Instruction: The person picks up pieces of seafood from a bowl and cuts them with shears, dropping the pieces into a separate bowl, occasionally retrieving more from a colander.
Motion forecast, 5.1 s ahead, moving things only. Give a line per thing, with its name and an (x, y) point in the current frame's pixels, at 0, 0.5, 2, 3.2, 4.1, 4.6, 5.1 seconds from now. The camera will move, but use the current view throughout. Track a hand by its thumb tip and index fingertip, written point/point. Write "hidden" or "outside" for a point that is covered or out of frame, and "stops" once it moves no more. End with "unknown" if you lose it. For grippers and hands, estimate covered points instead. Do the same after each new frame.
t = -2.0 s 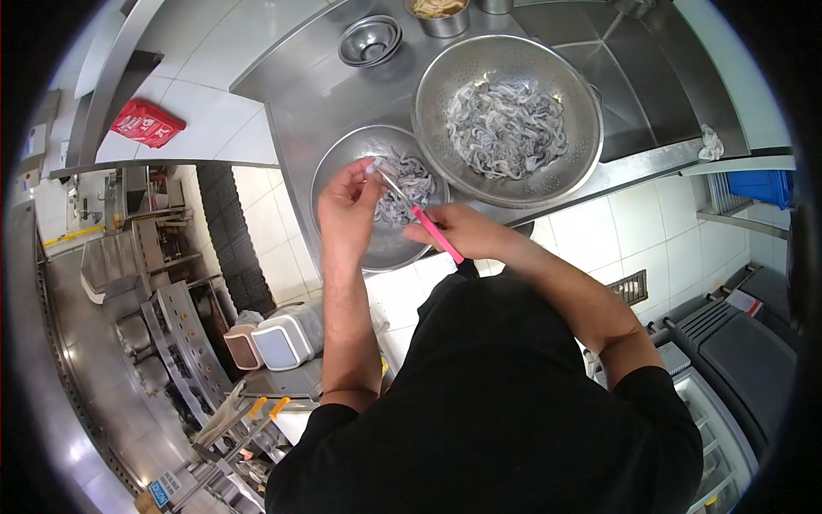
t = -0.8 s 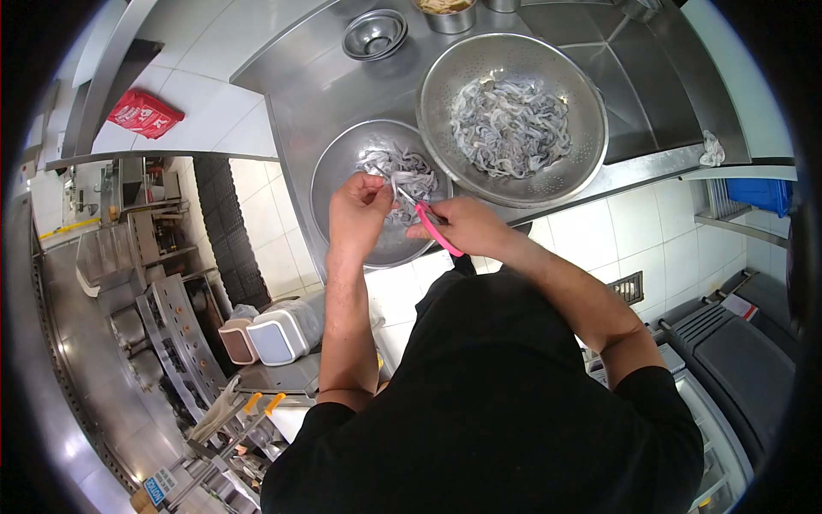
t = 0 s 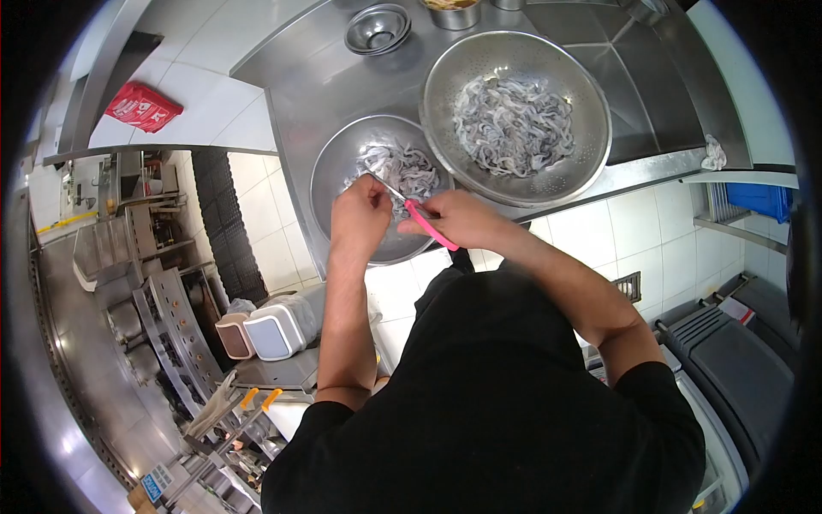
pink-handled kitchen shears: (410, 206) (474, 179) (582, 181) (629, 194) (614, 185) (610, 190) (606, 190)
bunch of gray-white seafood strips: hidden hidden (515, 85) hidden (483, 123) (502, 126) (476, 118)
left hand: (383, 196)/(380, 192) (410, 175)/(403, 167) (521, 91)/(513, 99) (533, 162)/(529, 156) (476, 128)/(480, 122) (506, 133)/(488, 126) (468, 122)/(468, 108)
right hand: (401, 231)/(435, 232) (478, 175)/(476, 220) (585, 182)/(568, 223) (636, 193)/(610, 221) (617, 184)/(597, 216) (610, 190)/(592, 223) (606, 191)/(591, 225)

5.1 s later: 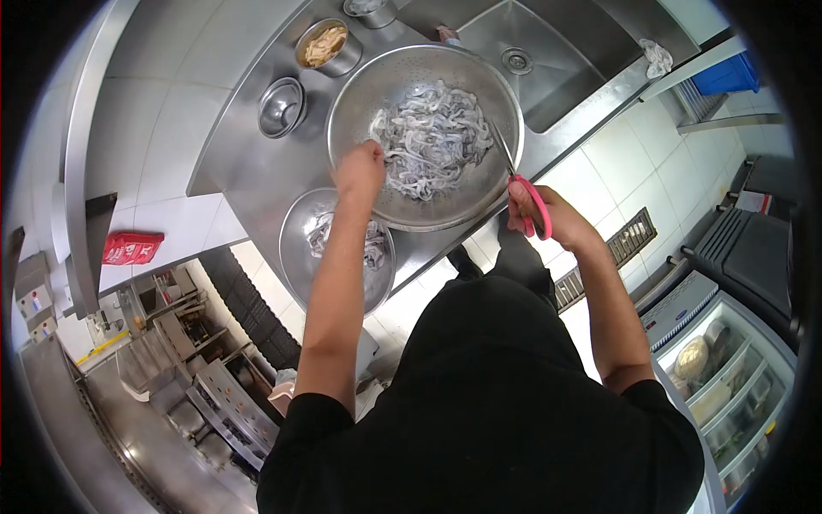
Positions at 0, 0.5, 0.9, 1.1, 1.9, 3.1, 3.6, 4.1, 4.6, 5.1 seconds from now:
pink-handled kitchen shears: (515, 177) (519, 179) (489, 188) (468, 198) (411, 197) (353, 253) (342, 265) (347, 247) (355, 282) (353, 273)
bunch of gray-white seafood strips: (387, 155) (397, 155) (376, 140) (370, 132) (345, 189) (331, 224) (334, 246) (328, 256) (316, 258) (313, 259)
left hand: (381, 164)/(377, 150) (388, 162)/(381, 151) (378, 141)/(369, 141) (368, 134)/(364, 135) (324, 203)/(330, 185) (338, 236)/(352, 223) (342, 257)/(349, 259) (335, 264)/(314, 245) (320, 266)/(290, 232) (320, 271)/(288, 226)
right hand: (509, 182)/(518, 219) (513, 184)/(522, 220) (485, 196)/(497, 231) (468, 202)/(477, 242) (419, 196)/(416, 238) (359, 251)/(379, 284) (342, 254)/(366, 290) (343, 241)/(369, 270) (351, 289)/(384, 306) (349, 287)/(382, 296)

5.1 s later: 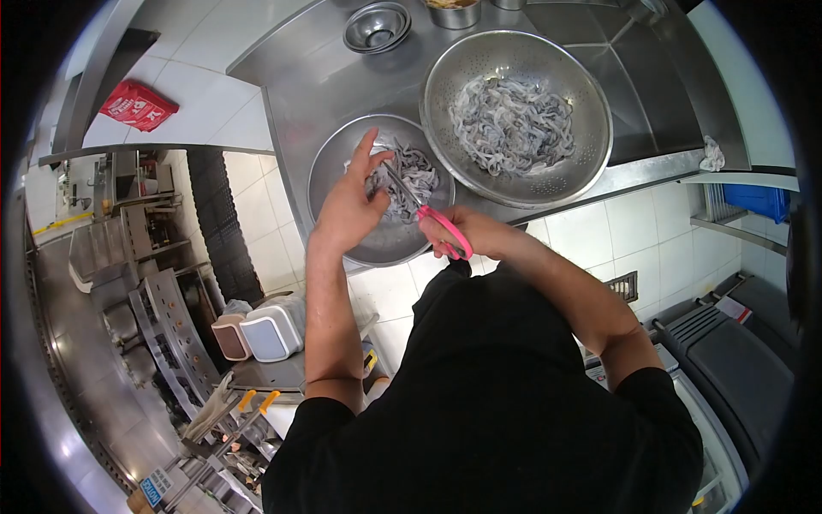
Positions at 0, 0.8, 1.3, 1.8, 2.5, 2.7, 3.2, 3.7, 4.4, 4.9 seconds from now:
bunch of gray-white seafood strips: (383, 177) (399, 190) (399, 195) (399, 201) (377, 186) (380, 178) (371, 166) (382, 180) stops
left hand: (383, 194)/(372, 131) (401, 191)/(394, 178) (400, 201)/(395, 191) (400, 207)/(396, 196) (379, 195)/(377, 186) (378, 183)/(377, 173) (374, 169)/(370, 162) (381, 182)/(377, 171) (385, 185)/(380, 184) (382, 182)/(382, 181)
right hand: (418, 223)/(443, 248) (422, 230)/(433, 233) (422, 237)/(444, 231) (419, 239)/(447, 235) (421, 203)/(448, 233) (413, 211)/(444, 241) (403, 228)/(431, 242) (401, 226)/(423, 218) (419, 224)/(448, 257) (410, 227)/(442, 257)

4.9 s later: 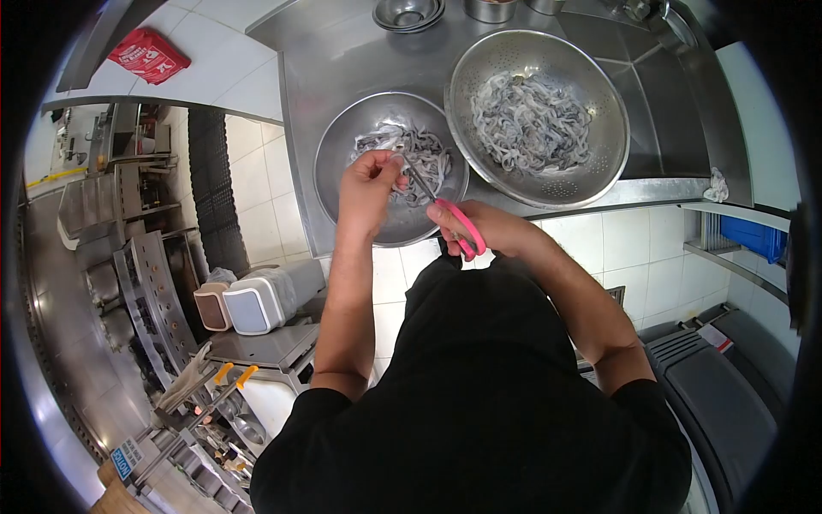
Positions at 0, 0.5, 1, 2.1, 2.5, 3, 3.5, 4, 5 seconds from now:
pink-handled kitchen shears: (438, 203) (443, 205) (445, 201) (443, 202) (438, 198) (433, 196) (441, 171) (510, 180) (600, 191)
bunch of gray-white seafood strips: (399, 164) (405, 185) (415, 186) (411, 185) (409, 184) (404, 184) hidden hidden hidden
left hand: (400, 159)/(400, 158) (405, 174)/(409, 173) (413, 174)/(414, 176) (410, 181)/(412, 178) (408, 179)/(410, 178) (400, 180)/(402, 180) (396, 169)/(394, 156) (427, 152)/(422, 146) (513, 134)/(518, 130)
right hand: (428, 208)/(453, 244) (432, 223)/(449, 238) (432, 221)/(449, 231) (428, 227)/(448, 230) (426, 221)/(454, 232) (423, 211)/(450, 233) (440, 171)/(461, 213) (510, 175)/(507, 219) (605, 188)/(580, 225)

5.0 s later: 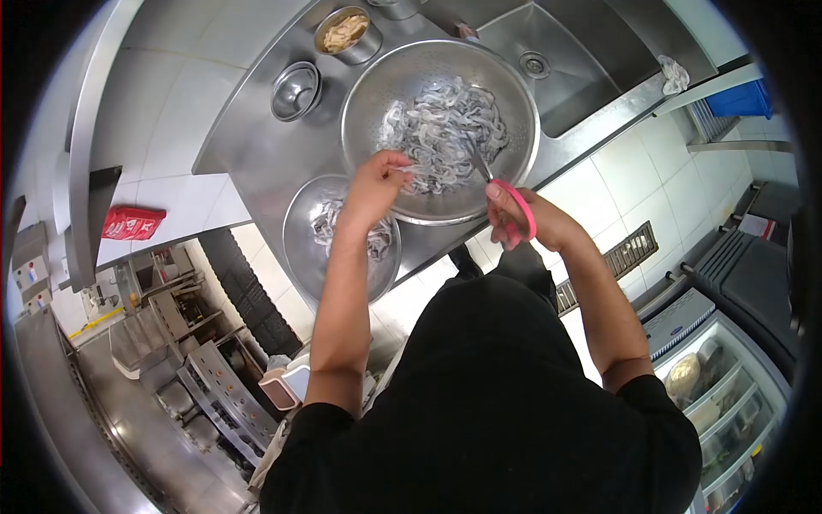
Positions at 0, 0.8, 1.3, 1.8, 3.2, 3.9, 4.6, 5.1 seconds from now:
pink-handled kitchen shears: (495, 184) (371, 236) (348, 257) (342, 258) (369, 270) (373, 257) stops
gray-white seafood strip: (410, 170) (336, 221) (327, 242) (336, 240) (323, 251) (338, 241) (345, 251) (348, 257)
left hand: (402, 173)/(408, 164) (336, 236)/(337, 213) (334, 251)/(342, 244) (334, 249)/(335, 242) (335, 266)/(310, 218) (335, 244)/(330, 235) (341, 252)/(339, 245) (340, 256)/(337, 247)
right hand: (490, 182)/(496, 226) (368, 245)/(393, 268) (346, 268)/(369, 285) (342, 251)/(371, 280) (365, 293)/(395, 294) (366, 281)/(398, 281) stops

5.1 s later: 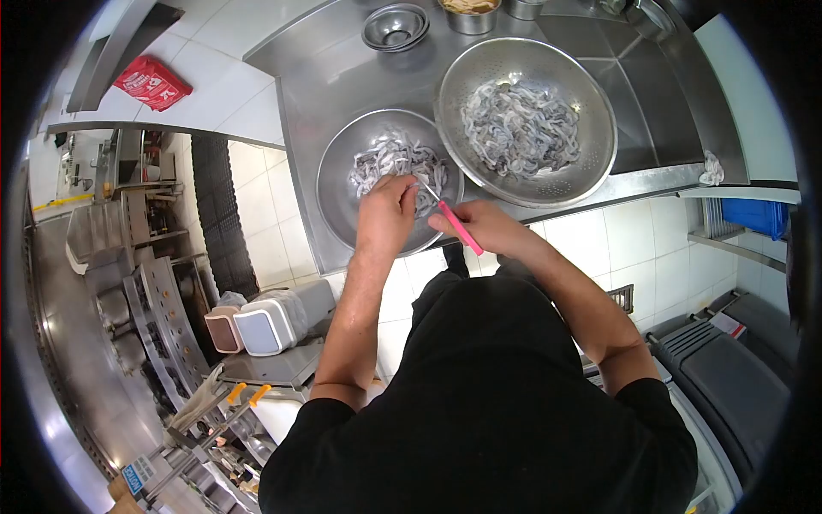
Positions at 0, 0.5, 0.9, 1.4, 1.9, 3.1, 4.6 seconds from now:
pink-handled kitchen shears: (443, 206) (437, 207) (443, 206) (483, 196) (646, 208) (631, 204) (488, 177)
gray-white seafood strip: hidden hidden hidden hidden hidden (570, 148) (469, 156)
left hand: (412, 188)/(411, 178) (406, 189)/(405, 179) (419, 201)/(422, 192) (406, 181)/(403, 164) (549, 154)/(549, 144) (568, 157)/(565, 146) (458, 159)/(464, 140)
right hand: (431, 225)/(456, 238) (426, 223)/(450, 238) (433, 223)/(458, 236) (478, 201)/(494, 240) (653, 206)/(629, 233) (636, 203)/(615, 234) (495, 172)/(475, 210)

